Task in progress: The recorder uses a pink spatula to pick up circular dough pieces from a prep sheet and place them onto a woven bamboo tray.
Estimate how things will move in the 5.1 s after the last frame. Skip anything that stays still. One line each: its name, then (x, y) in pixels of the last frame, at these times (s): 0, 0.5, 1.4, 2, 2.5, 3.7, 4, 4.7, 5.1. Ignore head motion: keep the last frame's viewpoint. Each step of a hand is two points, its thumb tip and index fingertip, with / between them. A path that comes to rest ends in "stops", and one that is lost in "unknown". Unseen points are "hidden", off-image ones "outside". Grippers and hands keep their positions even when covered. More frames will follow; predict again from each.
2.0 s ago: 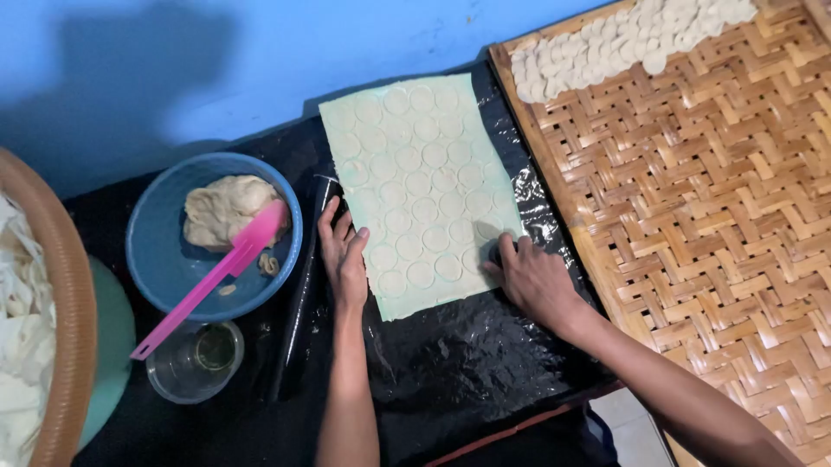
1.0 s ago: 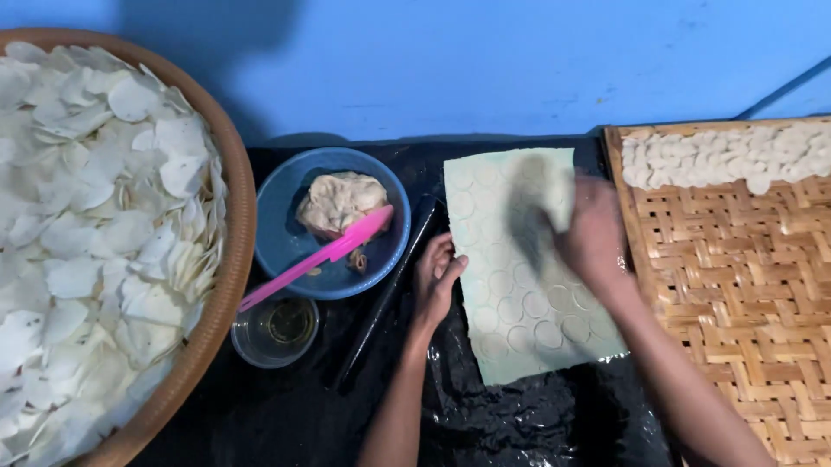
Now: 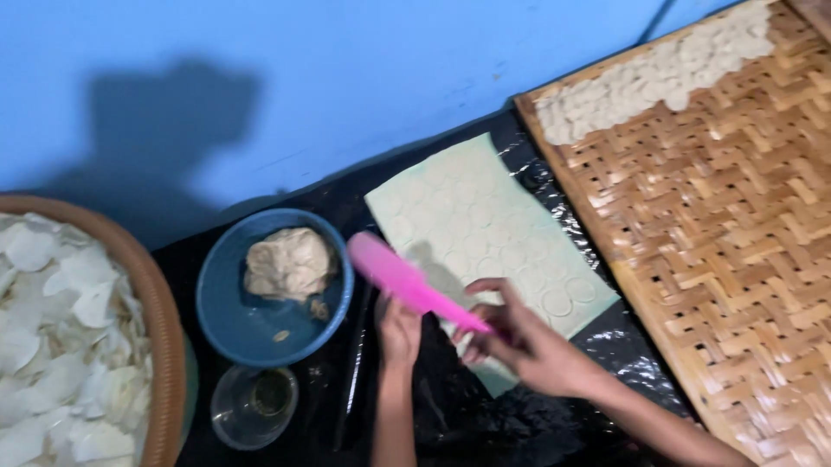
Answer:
pink plastic spatula: (418, 291) (525, 145) (544, 232) (489, 269) (486, 269) (503, 262) (497, 266) (423, 226) (396, 245)
green prep sheet with rolled dough: (487, 257) (476, 272) (488, 256) (493, 257) (492, 254) (492, 258) (490, 261) stops
left hand: (396, 294)/(403, 279) (394, 306)/(402, 275) (382, 258)/(424, 236) (380, 265)/(424, 245) (380, 266)/(424, 245) (390, 264)/(420, 242) (429, 265)/(376, 241) (389, 270)/(366, 245) (386, 275)/(364, 250)
right hand: (480, 338)/(465, 298) (537, 173)/(543, 177) (579, 260)/(573, 248) (526, 299)/(516, 275) (532, 304)/(515, 274) (534, 288)/(520, 280) (530, 293)/(517, 282) (440, 265)/(451, 254) (435, 276)/(429, 262)

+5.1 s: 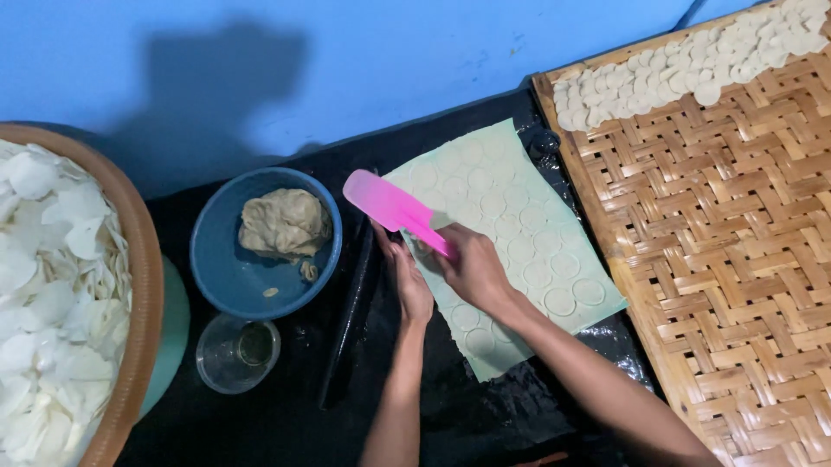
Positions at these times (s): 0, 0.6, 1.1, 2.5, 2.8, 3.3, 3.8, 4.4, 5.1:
pink plastic spatula: (408, 218) (465, 202) (453, 220) (464, 223) (514, 257) (460, 229) (420, 200) (275, 207) (401, 236)
left hand: (391, 245)/(373, 218) (420, 249)/(375, 216) (420, 243)/(375, 215) (385, 251)/(371, 217) (377, 255)/(375, 215) (377, 248)/(397, 213) (378, 248)/(396, 215) (397, 250)/(410, 226) (379, 249)/(398, 222)
right hand: (440, 253)/(436, 238) (468, 246)/(479, 244) (473, 263)/(476, 224) (497, 255)/(496, 231) (541, 291)/(542, 264) (479, 269)/(483, 250) (440, 244)/(441, 233) (323, 232)/(317, 220) (426, 257)/(434, 249)

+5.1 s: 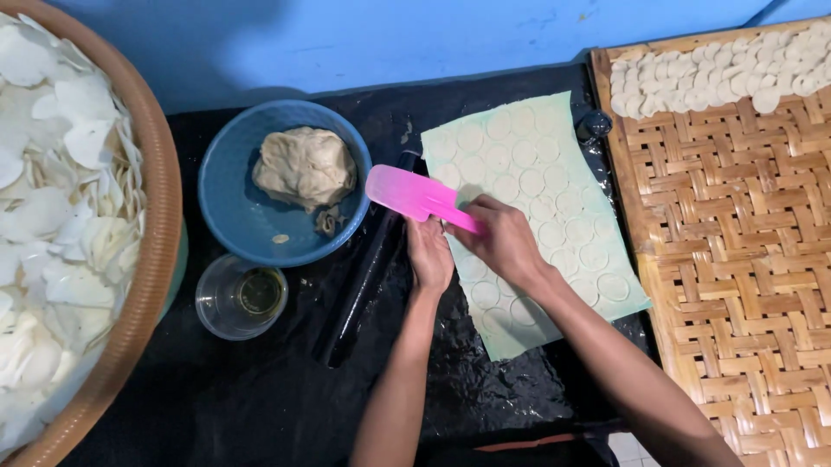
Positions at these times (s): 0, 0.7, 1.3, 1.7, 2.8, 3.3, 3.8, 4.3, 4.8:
pink plastic spatula: (431, 204) (479, 179) (477, 175) (479, 149) (436, 129) (296, 181) (525, 175) (536, 261) (536, 260)
strip of dough trimming: hidden (476, 202) (475, 200) (471, 183) (432, 182) hidden hidden hidden hidden
left hand: (404, 214)/(425, 189) (401, 212)/(431, 179) (400, 212)/(431, 181) (402, 211)/(431, 180) (407, 209)/(440, 186) (430, 208)/(454, 200) (446, 209)/(460, 201) (434, 194)/(459, 181) (433, 194)/(457, 183)
right hand: (453, 230)/(463, 222) (484, 229)/(493, 215) (491, 220)/(493, 214) (485, 194)/(490, 187) (437, 185)/(435, 174) (343, 223)/(355, 206) (540, 225)/(533, 228) (558, 304)/(559, 283) (556, 299)/(559, 280)

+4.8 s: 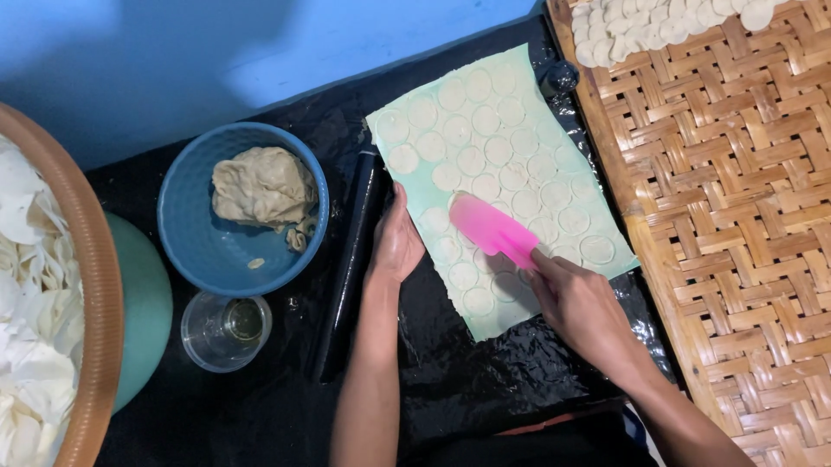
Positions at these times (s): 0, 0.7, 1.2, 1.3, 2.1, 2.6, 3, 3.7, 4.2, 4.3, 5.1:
pink plastic spatula: (508, 237) (497, 235) (498, 231) (508, 227) (647, 122) (673, 111) (590, 63) (626, 145) (551, 209) (549, 201) (536, 197)
green prep sheet with rolled dough: (499, 192) (500, 198) (502, 202) (502, 204) (509, 211) (501, 212) (508, 234) (514, 209) (508, 200) stops
round dough piece: (436, 219) (439, 223) (444, 217) (455, 206) (606, 83) (601, 77) stops
left hand: (394, 185)/(422, 169) (399, 190)/(423, 175) (406, 193)/(431, 177) (411, 196)/(438, 183) (419, 192)/(444, 183) (412, 193)/(431, 185) (421, 195)/(446, 189) (424, 176)/(448, 171) (420, 173)/(446, 161) stops
right hand: (531, 275)/(534, 254) (526, 267)/(520, 248) (529, 263)/(520, 248) (538, 258)/(527, 245) (655, 150)/(659, 150) (672, 144)/(685, 148) (580, 86)/(580, 104) (633, 184)/(632, 194) (570, 249)/(575, 228) (567, 238)/(569, 223) (559, 231)/(555, 215)

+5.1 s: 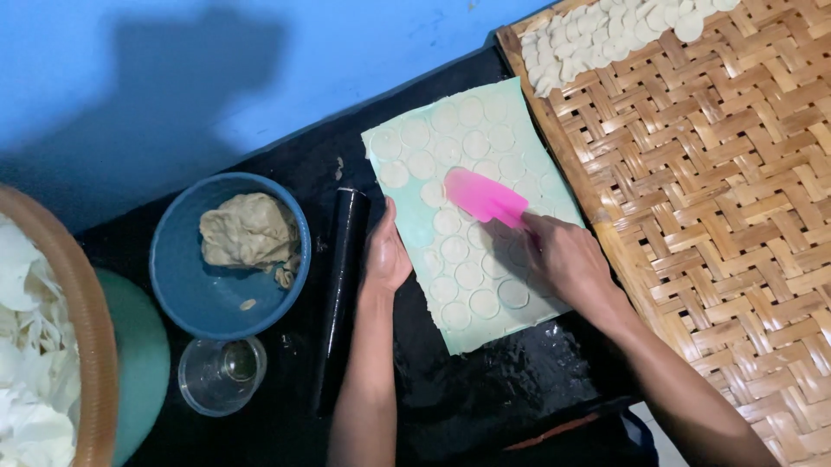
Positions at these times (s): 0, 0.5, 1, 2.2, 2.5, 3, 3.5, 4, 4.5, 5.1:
pink plastic spatula: (500, 205) (500, 205) (490, 208) (616, 135) (621, 129) (516, 216) (511, 222) (510, 226) (505, 230) (613, 143)
green prep sheet with rolled dough: (475, 214) (475, 215) (477, 218) (489, 225) (488, 223) (479, 215) (478, 213) (478, 215) (479, 216) (488, 222)
round dough piece: (435, 193) (435, 194) (433, 195) (555, 98) (555, 98) (555, 98) (555, 98) (555, 98) (555, 98) hidden
round dough piece: (447, 222) (447, 222) (447, 222) (447, 222) (447, 222) (447, 222) (447, 222) (451, 218) (449, 220) (569, 104)
right hand: (525, 236)/(521, 221) (533, 233)/(523, 214) (519, 233)/(517, 225) (622, 163)/(633, 163) (627, 159)/(646, 158) (546, 250)/(549, 235) (554, 259)/(544, 238) (556, 253)/(543, 238) (536, 255)/(536, 250) (620, 179)/(628, 177)

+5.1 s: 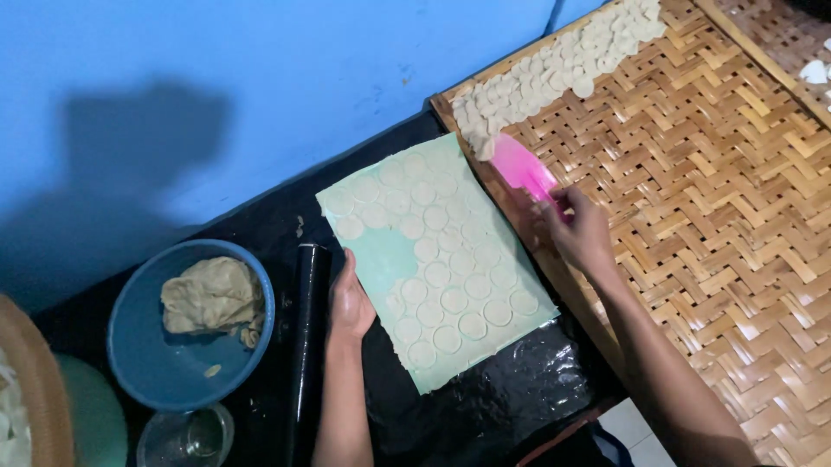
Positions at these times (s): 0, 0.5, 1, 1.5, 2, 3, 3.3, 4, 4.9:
pink plastic spatula: (531, 175) (536, 160) (549, 156) (500, 209) (400, 226) (392, 230) (460, 202) (539, 156) (567, 164)
green prep sheet with rolled dough: (435, 261) (438, 261) (439, 259) (419, 233) (420, 236) (425, 241) (423, 242) (427, 250) (427, 247)
round dough piece: (349, 227) (349, 227) (349, 227) (349, 227) (349, 227) (331, 220) (409, 180) (497, 130) (503, 140)
left hand: (346, 250)/(370, 235) (347, 250)/(371, 236) (350, 248)/(371, 236) (331, 237)/(356, 218) (323, 244)/(347, 221) (327, 245)/(358, 225) (332, 243)/(366, 225) stops
right hand: (542, 206)/(550, 202) (547, 185)/(556, 181) (568, 182)/(577, 176) (524, 239)/(532, 224) (431, 251)/(432, 238) (421, 252)/(420, 253) (486, 234)/(481, 228) (555, 180)/(554, 181) (578, 189)/(587, 183)

